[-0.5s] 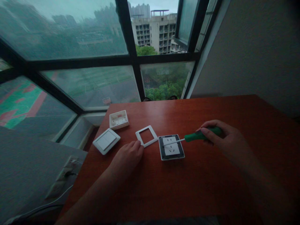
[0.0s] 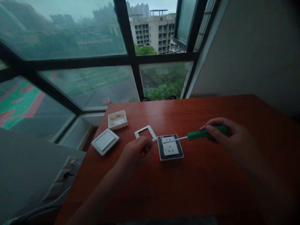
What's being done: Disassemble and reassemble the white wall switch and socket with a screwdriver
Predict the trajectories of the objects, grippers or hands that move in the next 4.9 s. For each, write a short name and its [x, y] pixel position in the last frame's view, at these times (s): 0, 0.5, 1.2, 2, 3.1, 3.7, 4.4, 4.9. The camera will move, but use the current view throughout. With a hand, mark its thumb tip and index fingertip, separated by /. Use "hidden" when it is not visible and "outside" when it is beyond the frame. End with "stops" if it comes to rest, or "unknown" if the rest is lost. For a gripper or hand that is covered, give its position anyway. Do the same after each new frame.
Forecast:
green-handled screwdriver: [196, 135] [197, 135] [197, 135] [196, 134] [186, 134] [185, 134] [171, 130] [171, 126]
left hand: [148, 149]/[152, 147] [160, 144]/[163, 144] [161, 145]/[164, 146] [162, 146]/[166, 146] [168, 157]/[167, 139] [168, 157]/[167, 139] [167, 143]/[167, 144] [169, 145]/[168, 142]
right hand: [205, 126]/[207, 127] [206, 127]/[207, 127] [206, 126]/[208, 126] [206, 126]/[207, 125] [186, 132]/[187, 128] [186, 132]/[187, 127] [169, 130]/[167, 122] [164, 123]/[172, 119]

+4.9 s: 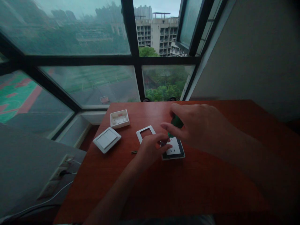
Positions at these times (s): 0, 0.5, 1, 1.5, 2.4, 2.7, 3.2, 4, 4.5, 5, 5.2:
right hand: [167, 123]/[175, 120] [166, 125]/[163, 116] [164, 123]/[175, 122] [173, 128]/[166, 128] [170, 128]/[169, 127] [161, 127]/[174, 127] [169, 125]/[171, 125] [165, 123]/[174, 118] [169, 127]/[169, 123] [171, 129]/[163, 126] [165, 126]/[169, 121]

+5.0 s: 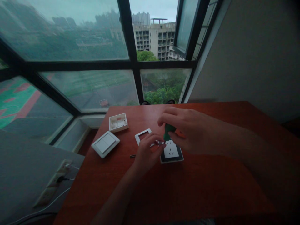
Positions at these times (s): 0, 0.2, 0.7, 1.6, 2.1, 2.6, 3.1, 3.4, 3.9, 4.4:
left hand: [164, 145]/[165, 144] [166, 145]/[167, 141] [166, 146]/[167, 146] [166, 146]/[167, 150] [164, 146]/[163, 146] [167, 147]/[170, 148] [167, 165]/[166, 141] stops
right hand: [168, 132]/[160, 129] [163, 129]/[167, 124] [166, 128]/[165, 129] [163, 133]/[162, 127] [159, 131]/[165, 131] [174, 133]/[165, 135] [163, 130]/[170, 126] [165, 135]/[163, 129] [163, 124]/[171, 128] [168, 128]/[169, 126]

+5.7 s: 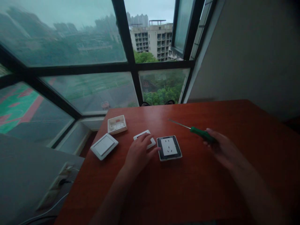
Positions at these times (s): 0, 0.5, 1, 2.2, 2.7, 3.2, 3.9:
green-handled screwdriver: [194, 130] [185, 137] [183, 140] [180, 142] [180, 144] [179, 144] [194, 148]
white square socket cover frame: [144, 139] [144, 136] [170, 145] [169, 147] [168, 148] [168, 148] [174, 145]
left hand: [156, 148]/[154, 136] [146, 144]/[148, 143] [172, 158]/[174, 156] [165, 159]/[164, 141] [166, 161]/[165, 142] [167, 160]/[166, 140] [171, 159]/[169, 136]
right hand: [206, 130]/[204, 134] [184, 141]/[182, 141] [180, 145]/[182, 147] [177, 149]/[175, 141] [177, 151]/[175, 141] [178, 151]/[176, 142] [191, 153]/[188, 149]

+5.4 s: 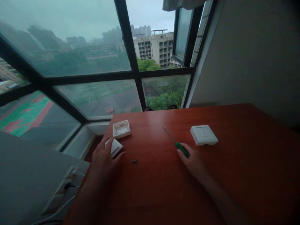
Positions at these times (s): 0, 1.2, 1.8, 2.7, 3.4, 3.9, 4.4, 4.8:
open white mounting box: [121, 129] [166, 148] [168, 150] [171, 150] [171, 150] [171, 150] [168, 151] [170, 149]
white rocker switch with dark plate: [113, 148] [113, 148] [113, 148] [111, 148] [116, 145] [168, 149] [149, 154] [153, 166]
white square switch cover frame: [113, 148] [113, 148] [113, 148] [112, 149] [117, 146] [168, 149] [150, 154] [153, 166]
left hand: [122, 150]/[115, 137] [174, 163]/[176, 161] [160, 155]/[160, 147] [118, 152]/[111, 139] [121, 150]/[117, 135] [168, 161]/[171, 138] [152, 162]/[152, 142] [154, 176]/[153, 153]
right hand: [178, 149]/[176, 146] [180, 150]/[181, 147] [179, 151]/[178, 145] [180, 151]/[179, 145] [180, 150]/[178, 145] [180, 150]/[178, 144] [178, 151]/[176, 144] [179, 146]/[177, 140]

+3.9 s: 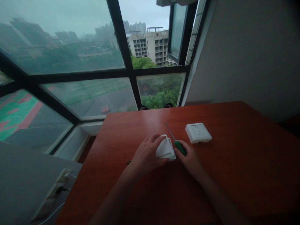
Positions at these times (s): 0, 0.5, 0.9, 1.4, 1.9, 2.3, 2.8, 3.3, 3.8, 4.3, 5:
green-handled screwdriver: [176, 142] [174, 144] [174, 139] [188, 171] [187, 186] [185, 186] [185, 186] [183, 185] [183, 183] [184, 183] [184, 180]
open white mounting box: [171, 149] [163, 150] [165, 148] [167, 145] stops
white rocker switch with dark plate: [163, 148] [144, 154] [148, 166] [153, 161] [153, 160] [152, 160] [152, 159] [151, 158] [152, 158] [148, 159] [148, 159]
white square switch cover frame: [163, 149] [145, 155] [149, 167] [154, 162] [153, 161] [152, 160] [152, 159] [152, 159] [152, 158] [133, 148] [126, 148]
left hand: [164, 160]/[166, 137] [148, 162]/[147, 142] [150, 176]/[148, 153] [156, 170]/[153, 149] [155, 169]/[153, 148] [155, 167]/[152, 147] [156, 167]/[154, 148] [154, 167]/[153, 148] [156, 167]/[153, 147] [139, 152]/[134, 137] [135, 149]/[132, 138]
right hand: [175, 149]/[174, 143] [174, 150]/[172, 143] [175, 145]/[172, 139] [193, 178]/[186, 168] [194, 196]/[185, 183] [191, 196]/[184, 180] [190, 195]/[183, 181] [189, 194]/[182, 179] [188, 193]/[182, 180] [189, 191]/[182, 180] [189, 188]/[183, 178]

